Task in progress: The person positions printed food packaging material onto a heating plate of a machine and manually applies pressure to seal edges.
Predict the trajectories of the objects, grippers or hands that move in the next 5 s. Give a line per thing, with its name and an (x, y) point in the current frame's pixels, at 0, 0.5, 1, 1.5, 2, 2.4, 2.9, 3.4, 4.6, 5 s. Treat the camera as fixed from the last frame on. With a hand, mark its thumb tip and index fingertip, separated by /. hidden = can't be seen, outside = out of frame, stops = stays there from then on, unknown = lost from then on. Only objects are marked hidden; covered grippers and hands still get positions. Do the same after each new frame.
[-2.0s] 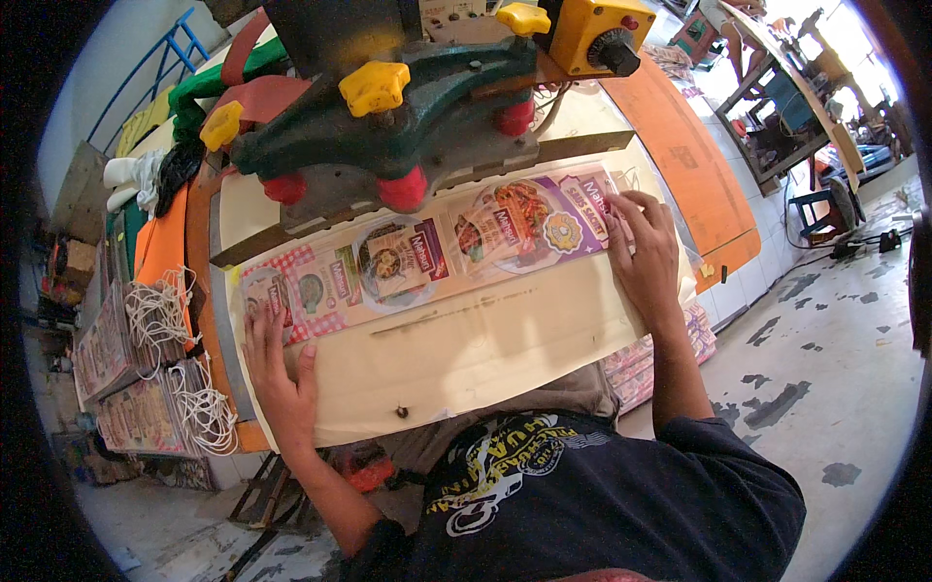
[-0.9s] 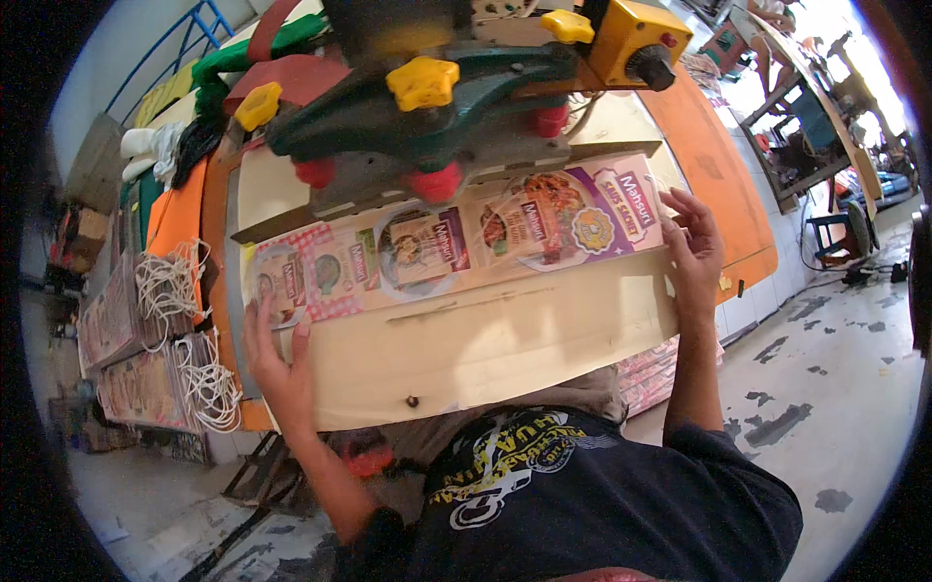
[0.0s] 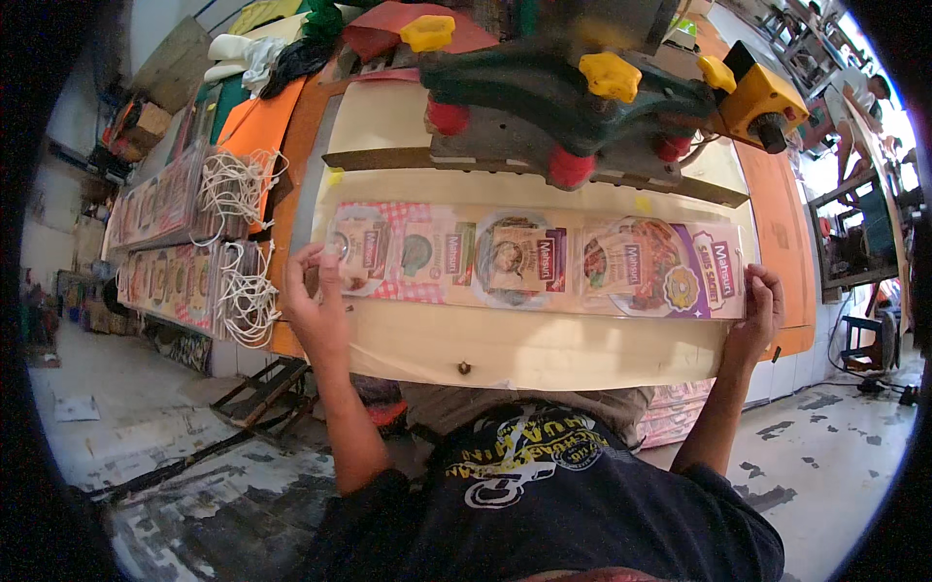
long printed Mahsuri sachet display strip: (546, 262) (535, 290) (522, 306) (522, 320) (519, 318) (529, 317) (630, 322) hidden (639, 315) (588, 293)
left hand: (331, 257)/(322, 249) (279, 281)/(272, 281) (575, 294)/(579, 256) (678, 273)/(661, 253) (689, 255)/(668, 258) (700, 273)/(676, 256) (702, 311)/(682, 289) (701, 315)/(671, 301) (714, 291)/(695, 319) (734, 214)/(723, 255)
right hand: (759, 283)/(754, 267) (705, 273)/(722, 238) (657, 306)/(685, 258) (656, 330)/(694, 313) (655, 326)/(692, 308) (652, 317)/(672, 258) (650, 316)/(660, 301) (646, 319)/(653, 303) (650, 320)/(648, 302) (656, 310)/(654, 293)

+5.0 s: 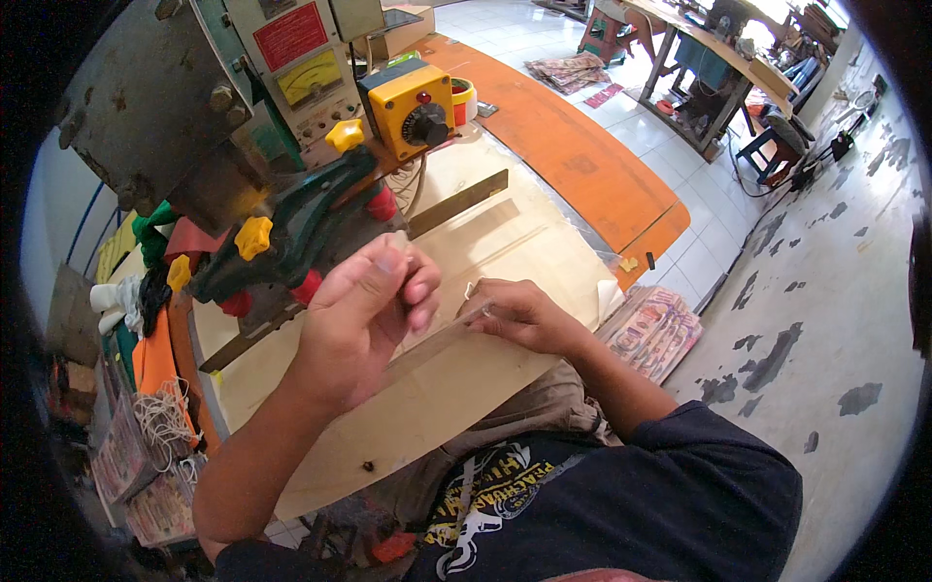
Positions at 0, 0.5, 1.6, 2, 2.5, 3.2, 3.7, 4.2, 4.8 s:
long printed Mahsuri sachet display strip: (408, 359) (381, 382) (456, 290) (464, 293) (462, 318) (434, 366) (429, 375) (429, 374) (446, 376)
left hand: (392, 247)/(415, 279) (254, 383)/(266, 390) (168, 463)/(158, 444) (268, 504)/(257, 470) (299, 415)/(305, 399) (327, 408)/(335, 389) (338, 405)/(347, 392) (336, 403)/(348, 393) (334, 405)/(341, 400)
right hand: (476, 331)/(465, 320) (486, 314)/(478, 304) (641, 195)/(626, 177) (635, 184)/(612, 183) (618, 176)/(609, 176) (370, 363)/(341, 346) (318, 380)/(306, 374) (311, 382)/(304, 373) (314, 391)/(311, 382)

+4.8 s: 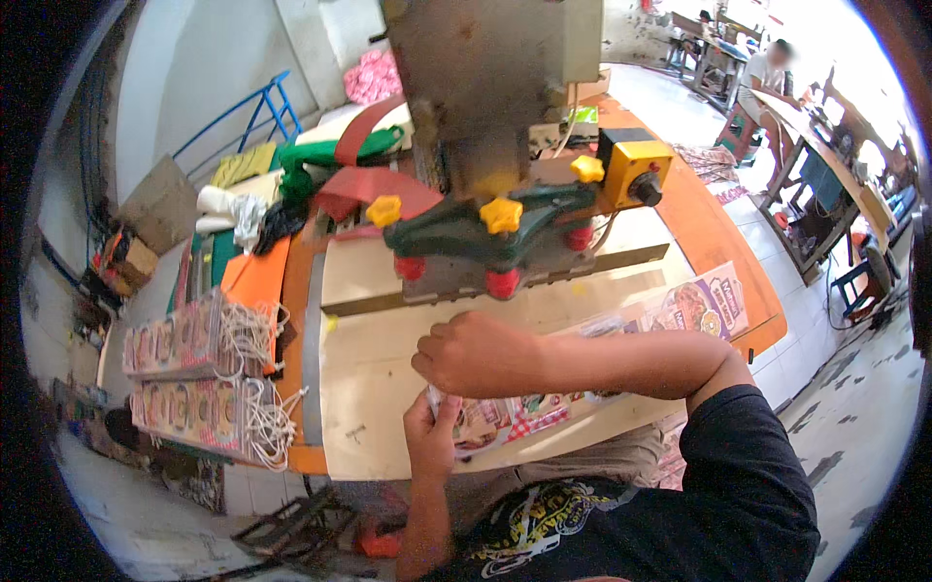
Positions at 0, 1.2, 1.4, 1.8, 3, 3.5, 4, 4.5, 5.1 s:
long printed Mahsuri sachet display strip: (571, 399) (604, 341) (604, 341) (608, 339) (615, 350) (528, 402) (581, 383) (583, 385) (582, 391)
left hand: (453, 391)/(458, 389) (437, 392)/(440, 380) (437, 394)/(439, 379) (437, 407)/(442, 394) (426, 416)/(426, 405) (335, 427)/(317, 399) (381, 415)/(380, 387) (428, 397)/(441, 380) (426, 394)/(426, 373)
right hand: (445, 371)/(447, 362) (433, 358)/(434, 346) (436, 351)/(439, 339) (430, 387)/(442, 372) (427, 400)/(431, 375) (490, 304)/(518, 288) (495, 348)/(477, 320) (497, 347)/(482, 332) (487, 350)/(488, 340)

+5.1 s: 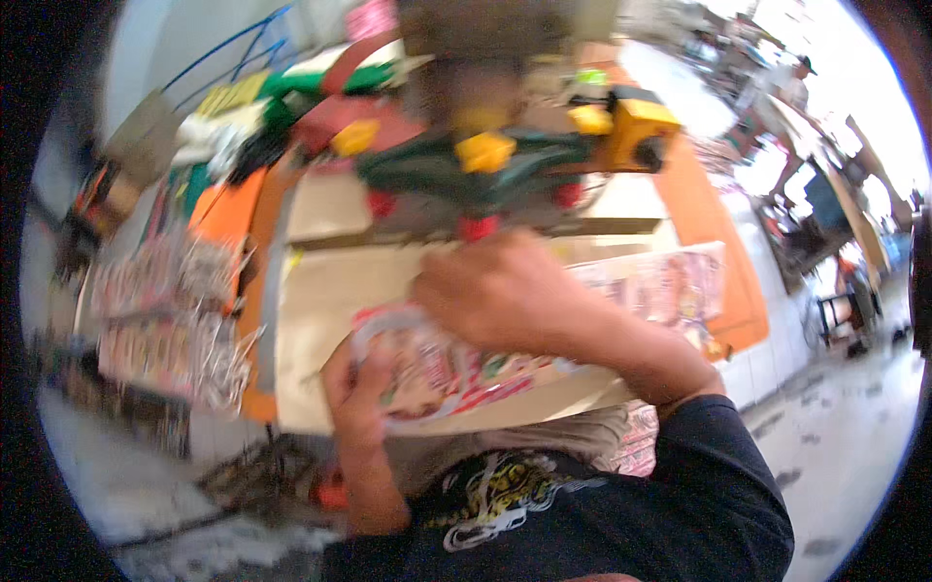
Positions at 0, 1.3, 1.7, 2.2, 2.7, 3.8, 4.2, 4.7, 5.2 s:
long printed Mahsuri sachet display strip: (546, 364) (600, 297) (597, 295) (609, 298) (617, 287) (613, 286) (599, 295) (600, 303) (591, 288)
left hand: (381, 346)/(384, 323) (381, 359)/(386, 334) (393, 350)/(398, 329) (402, 344)/(408, 318) (393, 346)/(386, 307) (353, 375)/(354, 350) (351, 371)/(348, 342) (358, 366)/(359, 339) (360, 379)/(352, 346)
right hand: (449, 306)/(451, 295) (419, 336)/(424, 317) (426, 332)/(433, 313) (430, 323)/(441, 305) (439, 319)/(453, 294) (470, 342)/(484, 322) (452, 332)/(466, 314) (449, 308)/(465, 293) (454, 300)/(474, 288)

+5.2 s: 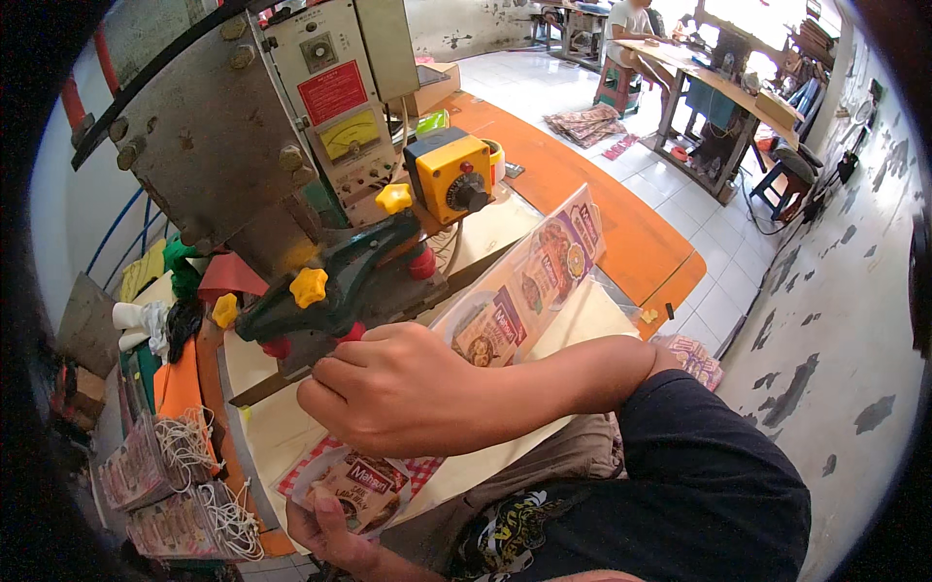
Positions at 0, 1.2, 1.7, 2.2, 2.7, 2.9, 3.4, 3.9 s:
long printed Mahsuri sachet display strip: (478, 335) (478, 345) (491, 346) (481, 348) (489, 326) (459, 397) (412, 408) (395, 415)
thin clear plastic offcut: hidden hidden hidden hidden hidden hidden (434, 131) (428, 207)
left hand: (321, 495)/(310, 468) (349, 516)/(324, 491) (348, 498)/(330, 476) (340, 499)/(329, 478) (323, 506)/(292, 477) (299, 515)/(286, 492) (259, 531)/(250, 511) (258, 533)/(253, 515)
right hand: (342, 409)/(347, 395) (351, 499)/(362, 474) (348, 508)/(349, 482) (340, 518)/(357, 483) (316, 466)/(347, 437) (333, 395)/(358, 377) (445, 120)/(453, 112) (415, 174)/(433, 164)

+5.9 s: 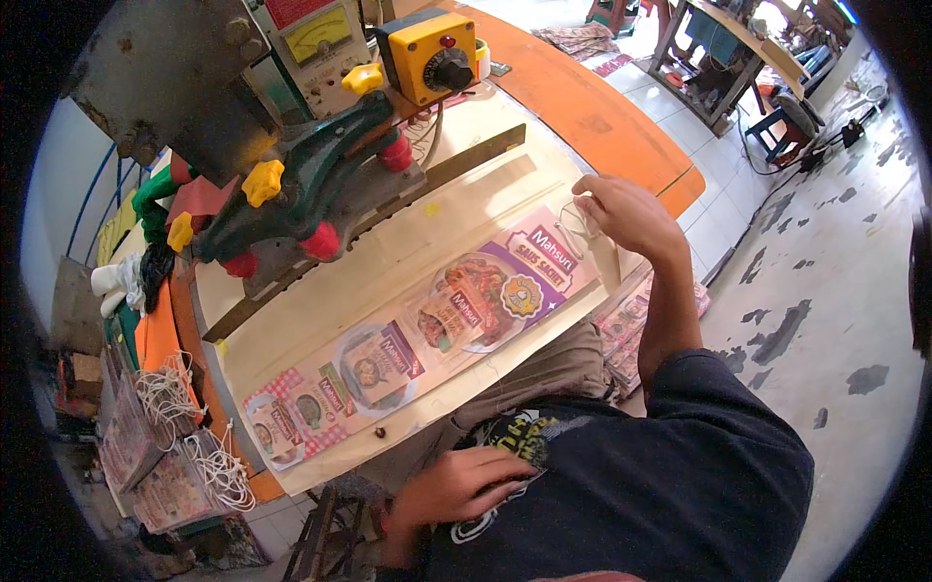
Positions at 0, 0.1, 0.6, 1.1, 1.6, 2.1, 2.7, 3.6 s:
thin clear plastic offcut: hidden hidden hidden (472, 344) (439, 377) (444, 371) (449, 364) (409, 399)
left hand: (522, 484)/(524, 469) (528, 487)/(531, 469) (438, 402)/(432, 388) (439, 370)/(425, 332) (420, 387)/(427, 382) (500, 392)/(488, 362) (446, 378)/(440, 369) (383, 406)/(383, 396)
right hand: (581, 200)/(584, 195) (579, 202)/(583, 195) (522, 335)/(497, 316) (512, 396)/(507, 384) (448, 361)/(448, 354) (459, 377)/(453, 372) (468, 361)/(463, 356) (448, 425)/(446, 416)

